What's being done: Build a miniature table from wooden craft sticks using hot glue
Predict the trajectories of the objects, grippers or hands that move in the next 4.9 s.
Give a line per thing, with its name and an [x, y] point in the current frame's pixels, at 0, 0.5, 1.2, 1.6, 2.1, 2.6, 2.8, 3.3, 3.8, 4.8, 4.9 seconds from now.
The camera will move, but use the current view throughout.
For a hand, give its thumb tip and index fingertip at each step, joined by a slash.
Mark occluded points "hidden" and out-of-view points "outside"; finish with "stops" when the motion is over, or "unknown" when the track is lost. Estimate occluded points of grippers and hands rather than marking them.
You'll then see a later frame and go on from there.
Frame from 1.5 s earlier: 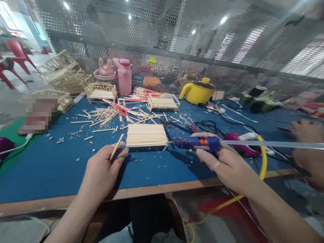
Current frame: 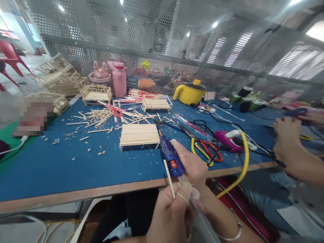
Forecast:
blue hot glue gun: [171, 157] [190, 141] [185, 140] [184, 141] [169, 151] [172, 153] [172, 151] [191, 139] [183, 138] [168, 144] [166, 144]
thin wooden craft stick: [170, 180] [112, 153] [111, 147] [111, 147] [174, 186] [162, 176] [167, 178] [98, 143] [113, 144] [148, 170] [151, 171]
left hand: [189, 177]/[199, 200] [137, 158]/[141, 169] [114, 149]/[118, 147] [114, 149]/[118, 149] [186, 188]/[189, 209] [181, 177]/[184, 195] [188, 180]/[189, 198] [109, 144]/[111, 142] [114, 150]/[117, 148] [161, 172]/[164, 181] [176, 177]/[178, 187]
right hand: [178, 159]/[175, 141] [182, 148]/[182, 135] [181, 145]/[179, 145] [181, 146]/[182, 149] [174, 157]/[171, 144] [175, 157]/[173, 145] [174, 156]/[171, 146] [185, 145]/[184, 153] [180, 144]/[179, 143] [171, 151]/[168, 134] [169, 150]/[164, 136]

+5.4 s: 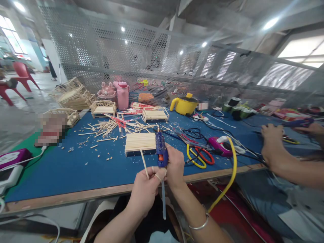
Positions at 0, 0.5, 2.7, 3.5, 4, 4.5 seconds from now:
blue hot glue gun: [161, 150] [160, 151] [180, 153] [175, 144] [175, 143] [178, 145]
thin wooden craft stick: [145, 165] [148, 169] [185, 170] [111, 150] stops
left hand: [167, 167]/[164, 179] [167, 168]/[168, 182] [196, 174]/[202, 196] [117, 154]/[117, 151] stops
right hand: [164, 153]/[161, 144] [164, 153]/[161, 143] [172, 159]/[170, 156] [172, 148]/[181, 160] [172, 147]/[176, 153] [173, 152]/[172, 146]

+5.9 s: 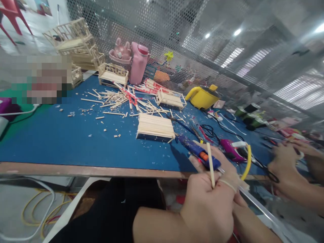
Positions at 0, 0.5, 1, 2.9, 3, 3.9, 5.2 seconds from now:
blue hot glue gun: [198, 153] [205, 147] [213, 139] [204, 136] [201, 135] [177, 123] [188, 126]
thin wooden craft stick: [211, 166] [212, 161] [209, 163] [125, 127] [123, 128] [167, 137] [176, 143]
left hand: [247, 163]/[239, 193] [240, 161]/[245, 193] [232, 165]/[232, 189] [141, 131]/[138, 135] [141, 131]/[139, 136] [180, 136]/[180, 141] [187, 142]/[186, 143]

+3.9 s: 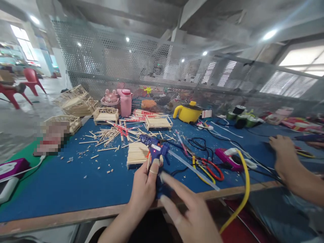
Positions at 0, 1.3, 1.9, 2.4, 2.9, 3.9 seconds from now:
blue hot glue gun: [155, 148] [165, 149] [165, 149] [171, 151] [187, 163] [188, 165]
thin wooden craft stick: [148, 163] [157, 167] [158, 165] [164, 168] [177, 191] [113, 160]
left hand: [158, 161]/[163, 164] [164, 165]/[167, 165] [164, 164]/[166, 169] [172, 166]/[176, 167] [190, 197]/[193, 207] [122, 163]/[121, 162]
right hand: [166, 192]/[164, 169] [186, 165]/[181, 162] [182, 161]/[177, 161] [199, 183]/[199, 196] [189, 165]/[185, 168] [192, 167]/[186, 173]

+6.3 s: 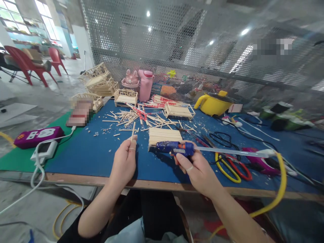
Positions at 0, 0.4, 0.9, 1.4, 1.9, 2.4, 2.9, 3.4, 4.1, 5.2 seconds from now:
blue hot glue gun: [180, 148] [181, 148] [207, 107] [189, 109] stops
thin wooden craft stick: [133, 132] [133, 130] [137, 138] [144, 142] [179, 156] [176, 141] [167, 147] stops
left hand: [135, 140]/[139, 139] [136, 139]/[136, 135] [141, 145]/[138, 137] [142, 146]/[141, 143] [161, 152]/[169, 153] [139, 141]/[140, 130] [146, 147]/[147, 141] [146, 149]/[148, 143] [147, 149]/[148, 143] [145, 149]/[145, 133]

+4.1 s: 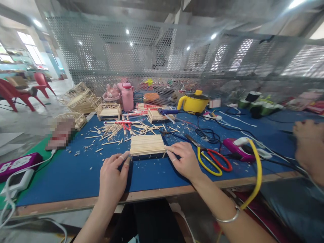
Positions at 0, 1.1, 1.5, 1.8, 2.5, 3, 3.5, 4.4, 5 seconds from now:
left hand: [126, 159]/[129, 152] [124, 159]/[122, 143] [126, 159]/[123, 144] [126, 160]/[122, 146] [126, 160]/[122, 147] [129, 159]/[124, 148] [128, 161]/[125, 147] [127, 159]/[126, 150] [127, 159]/[129, 153]
right hand: [169, 150]/[163, 148] [164, 151]/[157, 150] [176, 152]/[171, 137] [170, 151]/[165, 150] [179, 154]/[173, 145] [174, 144]/[172, 147] [169, 157]/[166, 143] [175, 157]/[172, 154] [171, 152]/[164, 149]

